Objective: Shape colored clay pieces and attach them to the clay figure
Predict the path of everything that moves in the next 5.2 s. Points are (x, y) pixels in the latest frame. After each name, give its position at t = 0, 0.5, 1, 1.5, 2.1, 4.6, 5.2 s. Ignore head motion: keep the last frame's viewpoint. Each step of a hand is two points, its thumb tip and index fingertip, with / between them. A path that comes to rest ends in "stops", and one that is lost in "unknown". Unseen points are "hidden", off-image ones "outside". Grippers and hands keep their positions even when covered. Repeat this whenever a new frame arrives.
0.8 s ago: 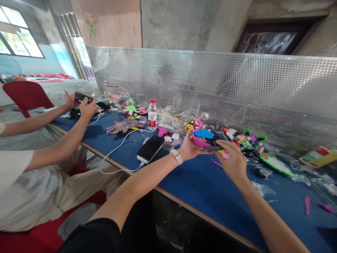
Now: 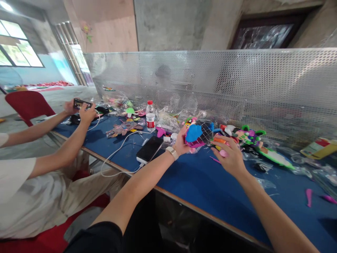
multicolored clay figure on wire mesh: (200, 136) (198, 135) (202, 141) (201, 146) (202, 148) stops
light pink clay piece: (223, 153) (217, 154) (220, 146) (211, 147) (211, 147) (210, 156) (214, 154)
left hand: (189, 125)/(198, 125) (189, 125)/(202, 127) (195, 128)/(205, 131) (198, 132)/(205, 139) (201, 134)/(206, 139) (202, 136)/(202, 138) (205, 139)/(203, 136)
right hand: (212, 148)/(208, 143) (206, 149)/(211, 157) (218, 148)/(213, 147) (210, 150)/(206, 140) (210, 148)/(206, 145) (207, 153)/(206, 151) (205, 151)/(212, 151)

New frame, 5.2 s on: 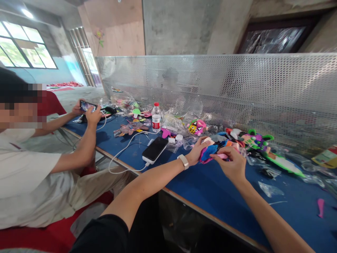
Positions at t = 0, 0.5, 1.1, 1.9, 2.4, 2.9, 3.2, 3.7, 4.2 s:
light pink clay piece: (221, 156) (219, 151) (229, 147) (231, 148) (226, 148) (218, 143) (219, 143) stops
right hand: (211, 153)/(218, 153) (216, 150)/(218, 147) (235, 142)/(228, 143) (228, 143)/(231, 144) (228, 142)/(225, 140) (222, 139)/(221, 140) (223, 139)/(222, 141) (219, 141)/(221, 139) (219, 141)/(223, 135)

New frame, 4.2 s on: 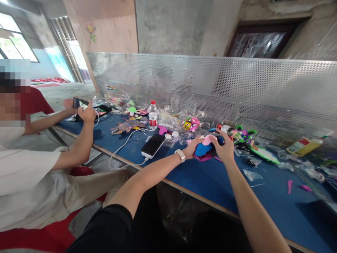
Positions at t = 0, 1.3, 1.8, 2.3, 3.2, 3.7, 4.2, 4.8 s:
left hand: (206, 139)/(207, 139) (206, 139)/(211, 132) (205, 137)/(210, 136) (206, 138)/(211, 137) (206, 138)/(210, 140) (206, 138)/(211, 140) (206, 138)/(211, 142) (206, 138)/(209, 143)
right hand: (211, 136)/(214, 131) (212, 137)/(210, 134) (211, 138)/(208, 135) (210, 138)/(208, 136) stops

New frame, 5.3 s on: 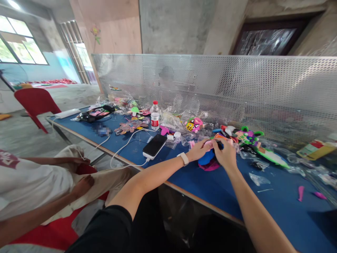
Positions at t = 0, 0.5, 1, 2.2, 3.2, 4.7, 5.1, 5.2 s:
multicolored clay figure on wire mesh: (209, 157) (209, 157) (210, 157) (213, 150) (213, 146) stops
left hand: (212, 144)/(214, 141) (215, 149)/(215, 138) (215, 150)/(215, 139) (212, 144)/(208, 137) (212, 142)/(210, 130) (212, 142)/(212, 133) (215, 142)/(215, 132) (220, 146)/(219, 132)
right hand: (213, 140)/(212, 140) (214, 140)/(213, 140) (214, 140)/(213, 140) (221, 138)/(223, 138) (209, 144)/(209, 143) (211, 143)/(213, 146) (209, 143)/(211, 145) (208, 145)/(209, 144)

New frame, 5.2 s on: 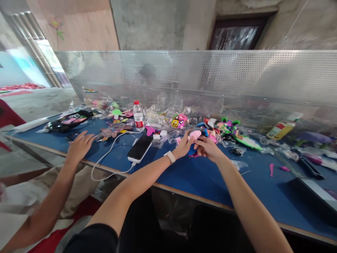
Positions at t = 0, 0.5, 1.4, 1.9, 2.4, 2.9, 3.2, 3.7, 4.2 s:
left hand: (203, 141)/(201, 128) (105, 141)/(123, 130) (95, 138)/(102, 135) (194, 130)/(196, 130) (192, 136)/(197, 131) (192, 136)/(196, 131) (193, 136)/(197, 131) (192, 135)/(196, 131) (191, 135)/(196, 131)

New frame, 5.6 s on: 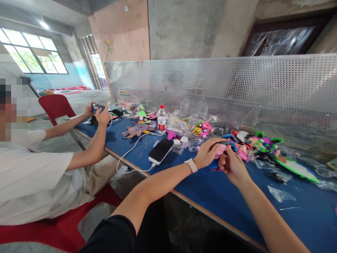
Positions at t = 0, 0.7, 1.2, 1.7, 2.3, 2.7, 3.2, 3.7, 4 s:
left hand: (220, 143)/(229, 140) (220, 143)/(229, 139) (220, 144)/(230, 140) (222, 147)/(228, 138) (216, 138)/(226, 137) (218, 141)/(227, 139) (217, 142)/(226, 139) (221, 147)/(225, 136) (225, 153)/(224, 138)
right hand: (227, 144)/(224, 158) (220, 148)/(219, 151) (220, 148)/(221, 152) (225, 145)/(221, 151) (220, 145)/(219, 147) (219, 146)/(218, 148) (216, 149)/(216, 150) (220, 148)/(220, 151) (222, 148)/(223, 152)

